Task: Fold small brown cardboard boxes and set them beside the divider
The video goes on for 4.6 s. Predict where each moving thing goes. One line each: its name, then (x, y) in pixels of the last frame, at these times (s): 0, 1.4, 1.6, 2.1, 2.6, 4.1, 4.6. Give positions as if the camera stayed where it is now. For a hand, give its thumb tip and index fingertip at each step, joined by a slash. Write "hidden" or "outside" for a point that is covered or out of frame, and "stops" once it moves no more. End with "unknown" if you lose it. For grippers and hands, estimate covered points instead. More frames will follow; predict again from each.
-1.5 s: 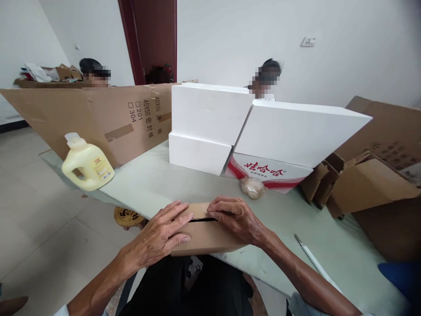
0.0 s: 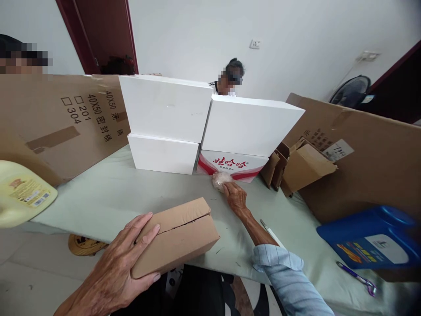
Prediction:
small brown cardboard box: (175, 235) (177, 238) (177, 237) (178, 241) (174, 244) (197, 232) (272, 236)
left hand: (150, 261)/(159, 224) (150, 262)/(161, 226) (150, 266)/(163, 227) (147, 253)/(166, 211) (144, 218)/(158, 212) (154, 213)/(142, 199) (186, 199)/(180, 184)
right hand: (225, 185)/(223, 186) (220, 183)/(222, 181) (217, 182)/(221, 178) (222, 282)/(212, 209) (205, 260)/(215, 228) (224, 250)/(224, 239) (320, 301)/(315, 314)

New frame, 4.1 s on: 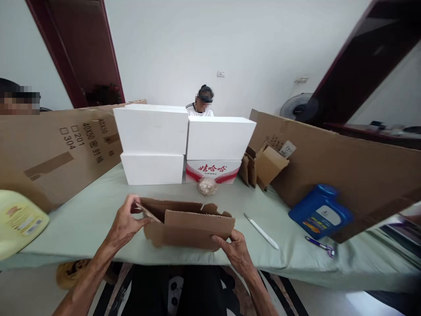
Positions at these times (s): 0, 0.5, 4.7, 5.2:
small brown cardboard box: (187, 226) (246, 218) hidden hidden
left hand: (150, 215)/(138, 205) (175, 199)/(169, 189) (135, 145)/(136, 140) (120, 152)/(122, 150)
right hand: (210, 236)/(210, 229) (275, 253)/(277, 266) unknown

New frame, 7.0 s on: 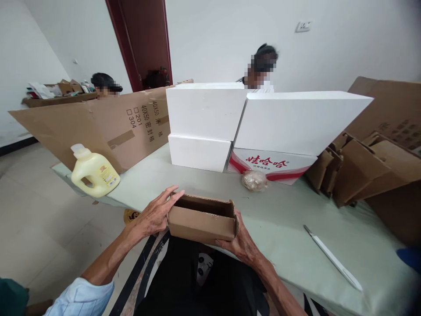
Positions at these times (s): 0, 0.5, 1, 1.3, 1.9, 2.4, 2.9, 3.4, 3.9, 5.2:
small brown cardboard box: (202, 219) (205, 214) (215, 229) (214, 233) (207, 219) (211, 221) (208, 226) (208, 225) (211, 226) (206, 227)
left hand: (162, 213)/(185, 192) (168, 229)/(171, 203) (170, 248)/(191, 227) (178, 229)/(196, 219) (183, 207)/(188, 190) (180, 245)/(188, 207) (184, 239)/(190, 208) (184, 237)/(190, 206) (189, 225)/(190, 210) (182, 223)/(190, 207)
right hand: (215, 237)/(227, 202) (220, 225)/(229, 197) (239, 207)/(231, 214) (238, 208)/(228, 218) (233, 204)/(232, 190) (230, 205)/(229, 186) (214, 216)/(212, 210) (213, 211)/(212, 218) (222, 194)/(222, 201) (257, 187)/(253, 188)

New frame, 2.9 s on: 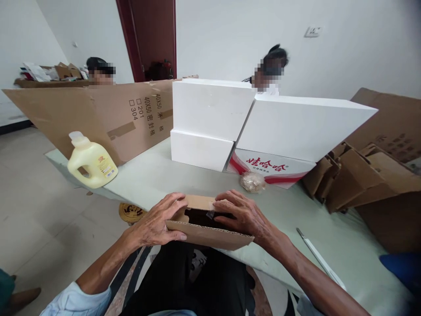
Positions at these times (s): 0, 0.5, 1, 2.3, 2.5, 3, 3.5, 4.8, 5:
small brown cardboard box: (208, 223) (208, 222) (211, 223) (205, 224) (205, 224) (205, 224) (208, 227) (217, 239) (218, 239)
left hand: (183, 235)/(191, 204) (183, 232)/(191, 202) (189, 222)/(190, 207) (181, 219)/(190, 204) (181, 219)/(190, 204) (180, 219)/(189, 204) (183, 223)/(185, 198) (175, 237)/(185, 220) (175, 257)/(186, 218)
right hand: (215, 214)/(213, 208) (215, 209)/(213, 216) (225, 193)/(224, 200) (256, 188)/(252, 188) (253, 189)/(251, 188) (255, 186)/(253, 186) (259, 184)/(258, 181) (240, 258)/(243, 226) (244, 258)/(264, 223)

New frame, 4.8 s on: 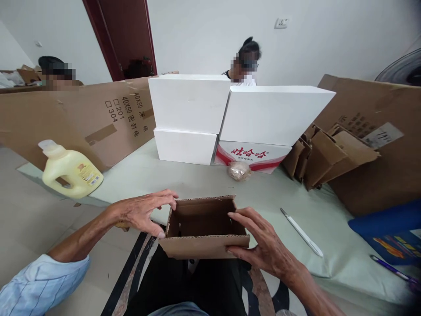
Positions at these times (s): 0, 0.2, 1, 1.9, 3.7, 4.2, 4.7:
small brown cardboard box: (205, 229) (207, 228) (223, 213) (230, 227) (349, 158) (344, 158) (349, 156)
left hand: (164, 234)/(174, 216) (166, 253)/(175, 214) (185, 199)/(168, 173) (186, 189)/(176, 178) (181, 207)/(178, 207) stops
right hand: (227, 243)/(227, 213) (231, 242)/(246, 207) (237, 220)/(253, 201) (258, 250)/(267, 262) (334, 169)/(332, 176) (314, 165)/(315, 171) (313, 163)/(312, 170)

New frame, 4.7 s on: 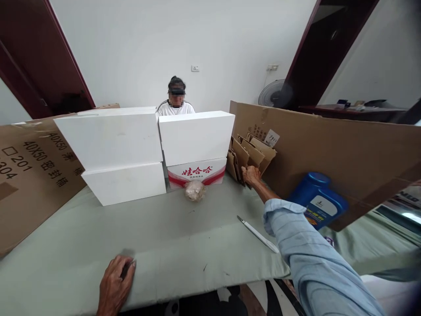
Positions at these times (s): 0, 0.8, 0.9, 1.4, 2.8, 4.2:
small brown cardboard box: (257, 158) (250, 167) stops
crumpled ball of clear tape: (195, 190) (191, 190) (187, 194) (147, 281) outside outside
left hand: (133, 263)/(133, 265) (131, 260)/(132, 264) (131, 260)/(132, 263) (141, 288)/(139, 246) outside outside
right hand: (241, 166)/(242, 172) (193, 188)/(196, 192) (191, 191)/(195, 193) (158, 292)/(172, 249) outside outside

